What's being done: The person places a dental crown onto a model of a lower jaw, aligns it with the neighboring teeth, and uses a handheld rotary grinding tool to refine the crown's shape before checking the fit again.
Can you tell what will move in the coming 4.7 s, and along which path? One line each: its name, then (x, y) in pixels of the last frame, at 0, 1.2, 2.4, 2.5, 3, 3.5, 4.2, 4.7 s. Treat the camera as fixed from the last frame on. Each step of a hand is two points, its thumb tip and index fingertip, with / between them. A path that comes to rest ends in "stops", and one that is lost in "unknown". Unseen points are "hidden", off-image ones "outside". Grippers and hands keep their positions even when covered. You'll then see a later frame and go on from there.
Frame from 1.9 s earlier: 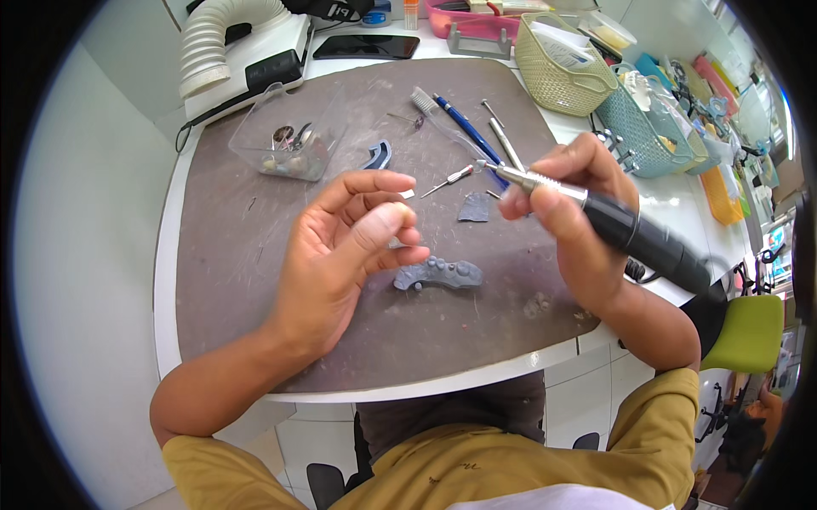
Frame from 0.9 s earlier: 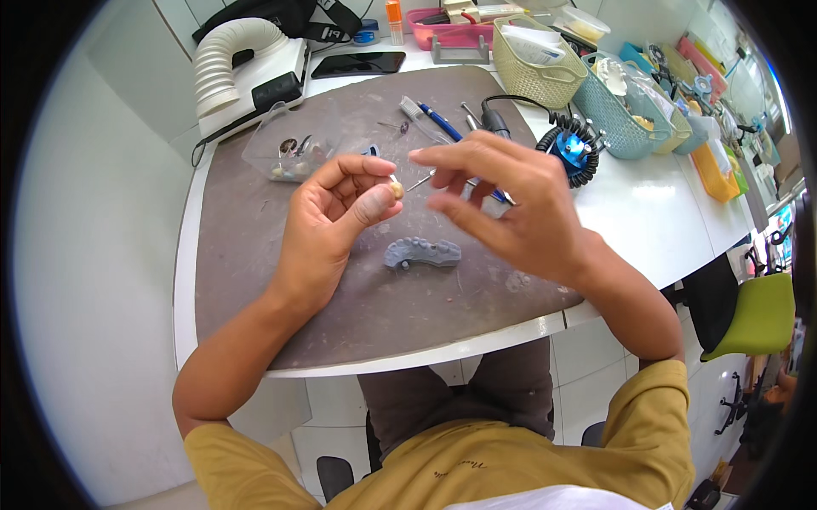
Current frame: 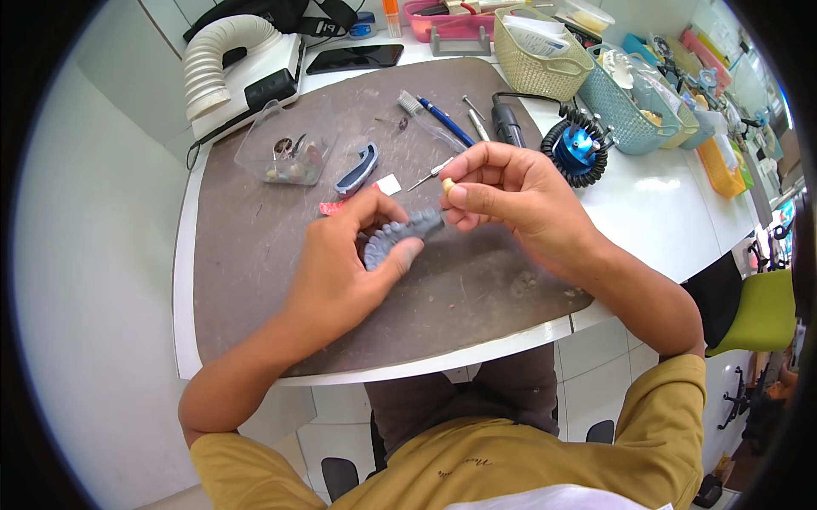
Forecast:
small ivory dental crown: (448, 186) (435, 215) (432, 222) (431, 222) (433, 229) (427, 227) (419, 224) (425, 257)
grey-blue lower jaw model: (400, 233) (421, 223) (419, 224) (419, 224) (421, 224) (412, 216) (417, 232) (434, 257)
dark square of articulating paper: hidden hidden hidden hidden hidden hidden (456, 200) (447, 227)
left hand: (409, 252)/(395, 224) (420, 245)/(413, 185) (415, 232)/(412, 193) (416, 232)/(413, 193) (419, 239)/(415, 201) (417, 246)/(412, 196) (420, 251)/(404, 216) (412, 271)/(420, 239)
right hand: (454, 192)/(441, 180) (445, 215)/(439, 205) (437, 217)/(434, 225) (435, 218)/(433, 228) (436, 223)/(437, 231) (433, 227)/(437, 229) (477, 196)/(456, 172) (472, 216)/(457, 211)

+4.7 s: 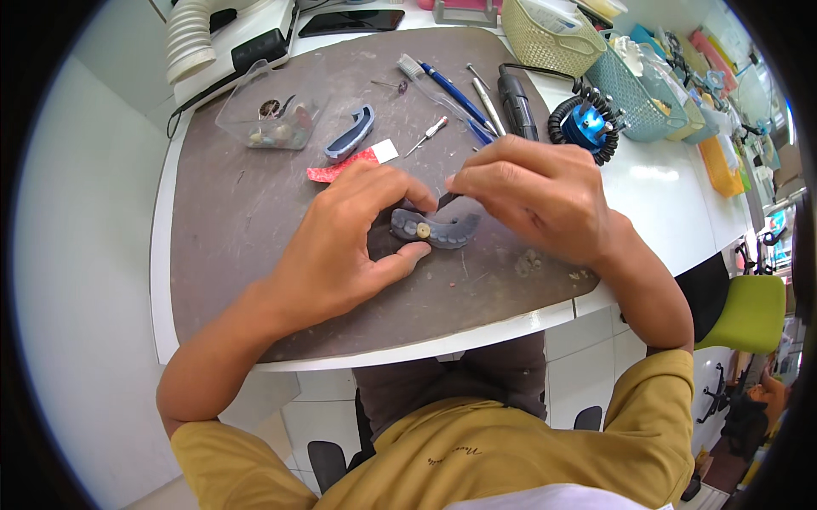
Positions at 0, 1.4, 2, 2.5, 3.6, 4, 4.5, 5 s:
dark square of articulating paper: (448, 199) (436, 252) (443, 228) (443, 231) (439, 229) stops
right hand: (477, 189)/(463, 181) (474, 253)/(472, 245) (480, 225)/(469, 217) (480, 230)/(468, 225) (466, 230)/(442, 212) stops

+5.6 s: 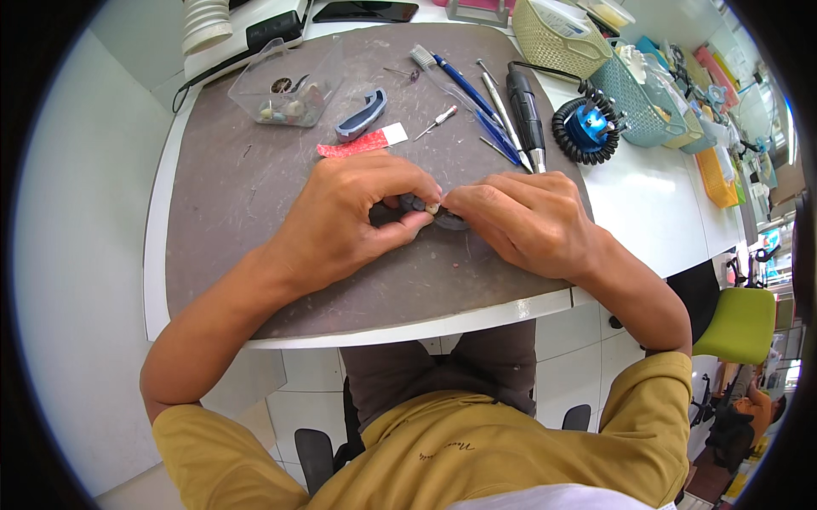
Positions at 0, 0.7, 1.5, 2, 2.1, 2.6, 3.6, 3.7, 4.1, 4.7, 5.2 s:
grey-blue lower jaw model: (433, 212) (419, 196) (419, 213) (422, 215) (422, 215) (421, 214) (422, 214) stops
dark square of articulating paper: (444, 214) (460, 167) (457, 194) (447, 195) (453, 197) stops
left hand: (415, 216)/(428, 196) (393, 187)/(436, 174) (418, 218)/(421, 198) (422, 219)/(421, 201) (423, 221)/(422, 202) (422, 220)/(425, 200) (425, 216)/(423, 198) (424, 216)/(424, 199) (424, 218)/(424, 199) (434, 213)/(428, 194) (429, 213)/(430, 198)
right hand: (469, 212)/(456, 195) (491, 170)/(478, 153) (487, 197)/(472, 187) (489, 197)/(476, 185) (489, 199)/(475, 187) (483, 203)/(472, 192) (479, 195)/(462, 183) (476, 190)/(460, 170) (475, 202)/(449, 172) (463, 212)/(449, 187) (458, 225)/(449, 188)

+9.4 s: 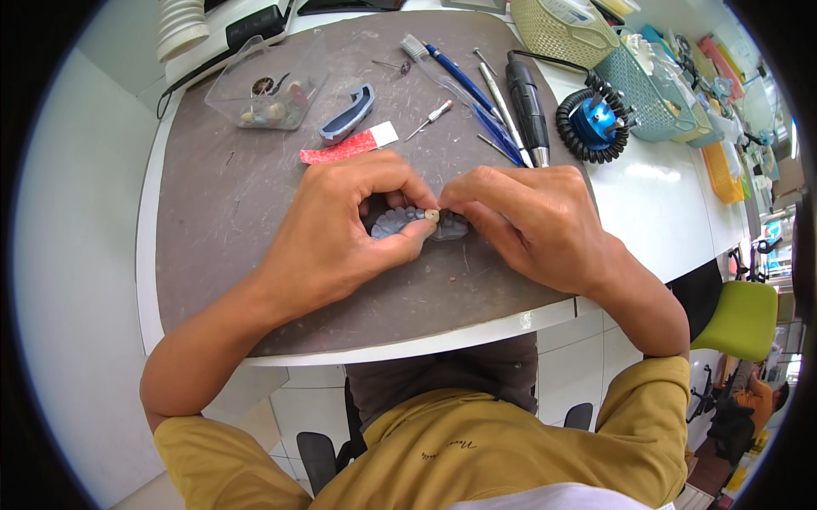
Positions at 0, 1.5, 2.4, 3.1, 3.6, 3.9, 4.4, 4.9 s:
small ivory dental crown: (431, 215) (406, 141) (403, 143) (395, 145) (404, 169) (406, 176) stops
black and silver rotary grinding tool: (530, 111) (530, 111) (513, 107) (737, 209) (561, 250) (553, 233) (545, 232) (541, 235)
dark square of articulating paper: (446, 214) (460, 166) (460, 166) (460, 166) hidden hidden hidden hidden
left hand: (420, 230)/(417, 212) (399, 151)/(418, 131) (401, 152)/(404, 134) (392, 157)/(391, 137) (403, 180)/(396, 162) (407, 189)/(397, 172) stops
right hand: (467, 206)/(457, 201) (516, 153)/(558, 181) (486, 111)/(542, 135) (697, 129)/(616, 94) (447, 197)/(459, 161) (448, 213)/(460, 174) (443, 210)/(454, 177) (439, 212)/(449, 178)

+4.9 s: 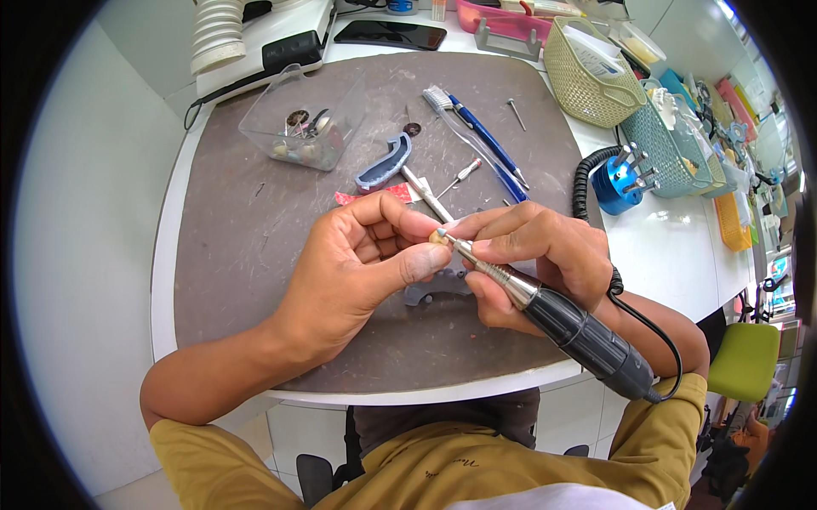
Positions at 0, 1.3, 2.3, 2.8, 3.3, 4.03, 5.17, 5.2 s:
small ivory dental crown: (438, 238) (437, 238) (438, 239) (437, 240) (438, 240) (426, 223) (441, 236) (441, 236)
left hand: (438, 253)/(430, 234) (439, 250)/(429, 233) (441, 253)/(423, 233) (442, 256)/(424, 233) (442, 255)/(425, 233) (431, 232)/(424, 213) (438, 247)/(435, 227) (438, 247)/(435, 227)
right hand: (467, 274)/(481, 247) (466, 276)/(480, 244) (466, 276)/(474, 246) (468, 278)/(477, 247) (470, 276)/(477, 245) (482, 288)/(500, 257) (471, 268)/(482, 240) (470, 269)/(482, 240)

